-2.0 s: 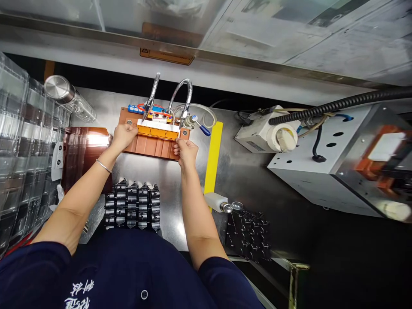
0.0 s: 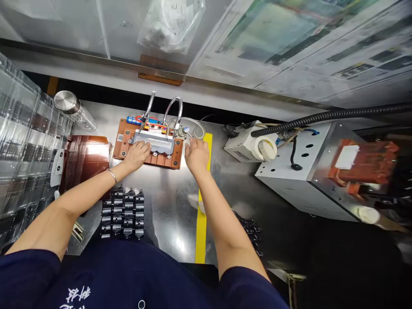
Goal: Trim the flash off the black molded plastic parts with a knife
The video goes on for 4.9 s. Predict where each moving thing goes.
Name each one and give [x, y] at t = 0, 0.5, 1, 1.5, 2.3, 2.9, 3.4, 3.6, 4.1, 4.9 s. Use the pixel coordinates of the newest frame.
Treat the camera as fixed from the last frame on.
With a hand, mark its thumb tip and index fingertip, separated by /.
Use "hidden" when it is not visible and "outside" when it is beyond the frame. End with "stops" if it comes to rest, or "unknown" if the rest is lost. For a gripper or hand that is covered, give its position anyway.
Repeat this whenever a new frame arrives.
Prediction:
black molded plastic part: [153, 143] [154, 144] [154, 145] [152, 142] [68, 228] outside [33, 288] [67, 260] [151, 249] [154, 264]
small white wiping cloth: hidden hidden hidden hidden hidden hidden hidden [135, 221] [219, 214] [141, 231]
blue-handled valve lever: [194, 140] [200, 123] [198, 130] [193, 130] stops
left hand: [146, 152]/[153, 148] [147, 155]/[152, 148] [147, 154]/[152, 148] [140, 145]/[129, 137] [57, 254]/[60, 244] outside outside/[15, 288] [9, 268]/[45, 268] [115, 235]/[139, 239] [120, 246]/[140, 254]
right hand: [185, 145]/[186, 139] [199, 124]/[194, 123] [200, 134]/[197, 127] [167, 148]/[171, 138] [130, 221]/[128, 215] unknown

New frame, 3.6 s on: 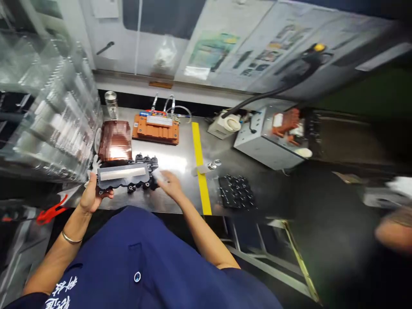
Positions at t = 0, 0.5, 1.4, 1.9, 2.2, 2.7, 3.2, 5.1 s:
black molded plastic part: [124, 176] [176, 175] [180, 184] [136, 185] [32, 134] [53, 72] [63, 70] [63, 70]
small white wiping cloth: [158, 176] [218, 168] [167, 167] [168, 150] stops
left hand: [96, 169]/[111, 178] [154, 158]/[167, 169] [158, 164]/[169, 179] [118, 191]/[118, 192] outside/[2, 149] [52, 83]/[48, 78] [108, 177]/[110, 171] [119, 164]/[115, 158]
right hand: [161, 182]/[162, 174] [215, 170]/[217, 167] [173, 170]/[168, 161] [167, 151]/[171, 148] [173, 151]/[176, 148] [155, 163]/[154, 160] [122, 161]/[119, 160] unknown

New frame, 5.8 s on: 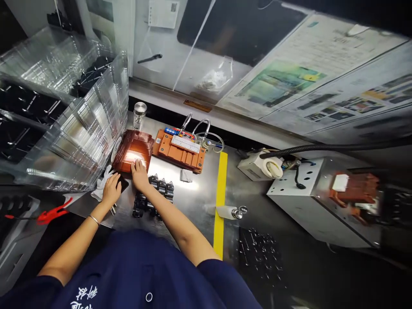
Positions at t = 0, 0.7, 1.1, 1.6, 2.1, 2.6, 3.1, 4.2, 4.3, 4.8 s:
amber film strip: hidden hidden hidden [132, 166] [178, 164] [228, 186] [239, 183] [190, 145] stops
amber film backing sheet: [133, 152] [133, 152] [132, 150] [130, 150] [136, 153] [140, 151] [145, 143] stops
left hand: [120, 182]/[122, 174] [116, 168]/[118, 173] [128, 166]/[129, 165] [133, 168]/[135, 168] [121, 161]/[122, 163] [145, 155]/[142, 148] [223, 149]/[221, 152] [176, 147]/[173, 147] stops
right hand: [133, 172]/[132, 163] [131, 173]/[129, 170] [129, 168]/[128, 165] [132, 166]/[131, 168] [200, 165]/[201, 168] [231, 193]/[226, 191] [236, 195]/[229, 194] [202, 157]/[201, 161] stops

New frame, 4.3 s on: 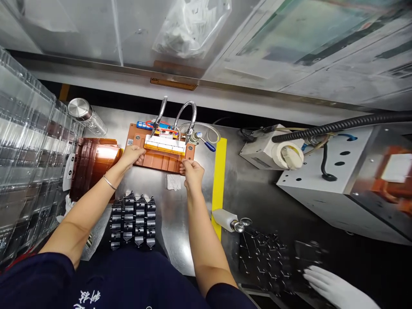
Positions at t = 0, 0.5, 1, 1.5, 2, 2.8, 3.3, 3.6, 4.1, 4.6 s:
black molded plastic part: [151, 221] [151, 221] [151, 221] [149, 222] [159, 162] [164, 149] [164, 149] [164, 149] [160, 146] [151, 191]
blue-handled valve lever: [210, 146] [210, 146] [210, 146] [210, 146] [210, 146] [211, 140] [212, 130] [212, 129] [208, 135] [208, 135]
left hand: [147, 151]/[142, 152] [146, 148]/[143, 149] [145, 147]/[142, 148] [141, 153]/[139, 150] [155, 176]/[156, 168] [155, 159]/[160, 154] [156, 159]/[159, 156] [155, 158]/[158, 154] [152, 147]/[148, 139] [137, 196]/[141, 185]
right hand: [182, 159]/[184, 163] [184, 155]/[184, 159] [182, 154]/[184, 159] [149, 222]/[157, 208] [166, 175]/[161, 165] [205, 143]/[206, 144] [211, 134]/[206, 131] [211, 134]/[204, 128] [196, 147]/[194, 139] [176, 203]/[177, 188]

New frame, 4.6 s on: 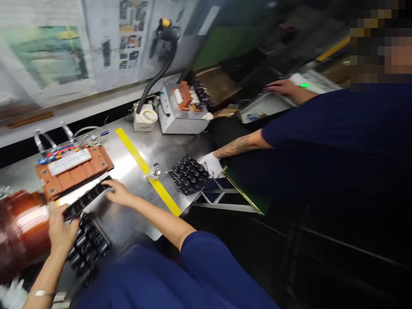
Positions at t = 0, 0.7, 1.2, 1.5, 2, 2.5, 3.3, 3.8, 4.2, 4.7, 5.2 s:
black molded plastic part: [87, 200] hidden outside outside outside outside outside outside hidden hidden hidden
amber film strip: hidden hidden hidden hidden hidden hidden [23, 266] [105, 193] [127, 188] [123, 186] [93, 174]
blue-handled valve lever: [104, 134] [104, 134] [104, 134] [104, 134] [104, 134] [104, 134] [104, 134] [104, 134] [104, 134] [110, 138] [108, 142]
amber film backing sheet: [23, 232] [23, 232] [23, 232] [27, 228] [16, 238] [14, 239] [7, 245] [29, 227] [16, 230] stops
right hand: [111, 192]/[104, 182] [88, 234]/[89, 222] [41, 264]/[29, 255] [46, 258]/[40, 256] [13, 278]/[13, 273] [16, 279]/[22, 276] [31, 265]/[38, 264] [115, 191]/[118, 189] [134, 188]/[131, 190] [134, 185]/[131, 188] [107, 162]/[109, 163]

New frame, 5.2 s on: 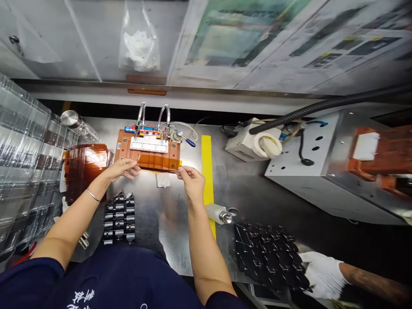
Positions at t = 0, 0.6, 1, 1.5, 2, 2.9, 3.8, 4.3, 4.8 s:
amber film strip: [159, 169] [151, 150] [150, 147] [150, 148] [146, 158] [149, 150] stops
left hand: [138, 161]/[138, 165] [138, 149]/[130, 151] [137, 148]/[130, 149] [136, 148]/[130, 149] [136, 152]/[132, 152] [135, 151]/[131, 152] [134, 147]/[128, 147] [135, 147]/[130, 147] [127, 146]/[125, 152]
right hand: [180, 168]/[180, 169] [168, 154]/[171, 156] [168, 152]/[171, 155] [167, 152]/[171, 156] [166, 162]/[168, 164] [168, 155]/[170, 157] [167, 153]/[171, 155] [167, 152]/[171, 156] [123, 225]/[133, 203]

